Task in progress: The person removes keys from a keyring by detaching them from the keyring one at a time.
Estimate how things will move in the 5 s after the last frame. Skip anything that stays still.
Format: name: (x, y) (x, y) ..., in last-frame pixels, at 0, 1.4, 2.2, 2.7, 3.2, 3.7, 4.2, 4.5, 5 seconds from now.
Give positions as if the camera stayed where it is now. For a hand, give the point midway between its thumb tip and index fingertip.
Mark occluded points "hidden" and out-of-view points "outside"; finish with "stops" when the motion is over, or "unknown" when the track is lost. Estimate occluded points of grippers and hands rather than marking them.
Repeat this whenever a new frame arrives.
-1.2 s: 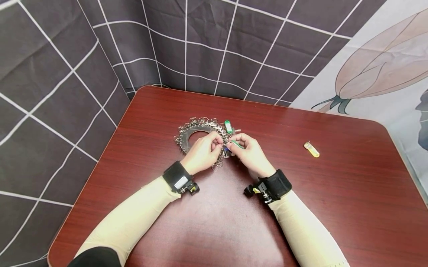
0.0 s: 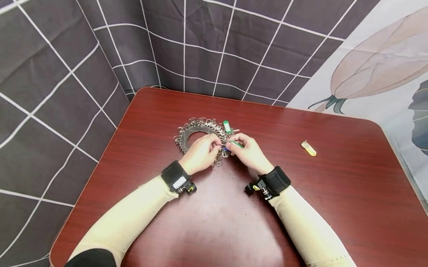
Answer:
key with green tag: (236, 144) (272, 148) (306, 163) stops
left hand: (222, 146) (217, 151) (211, 154) (210, 155) (211, 154) (223, 150) (221, 150) stops
right hand: (230, 144) (269, 147) (308, 160) (310, 159) (303, 148) (242, 148) (230, 151) (230, 152) (233, 154)

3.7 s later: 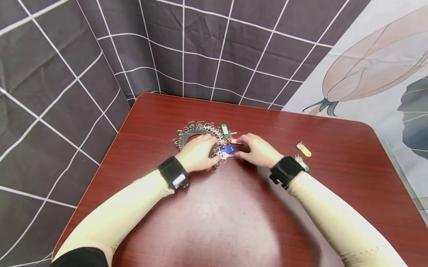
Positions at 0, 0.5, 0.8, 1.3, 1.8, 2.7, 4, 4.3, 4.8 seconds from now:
key with blue tag: (228, 151) (227, 151) (227, 151) (230, 152) (231, 150) (237, 146) (233, 145) stops
left hand: (221, 151) (219, 152) (218, 152) (218, 153) (221, 152) (226, 151) (221, 142) (219, 140) (217, 144)
right hand: (239, 149) (227, 152) (228, 153) (231, 155) (236, 153) (234, 145) (228, 147) (226, 145) (226, 143)

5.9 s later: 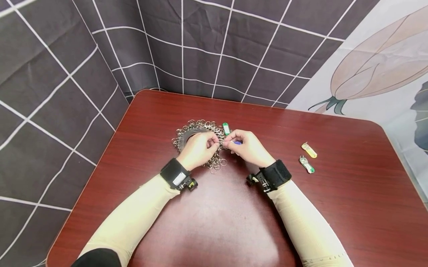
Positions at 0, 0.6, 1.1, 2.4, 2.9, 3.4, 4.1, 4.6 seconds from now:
key with blue tag: (237, 143) (237, 144) (233, 146) (236, 145) (230, 148) (233, 148) (231, 149) (229, 147)

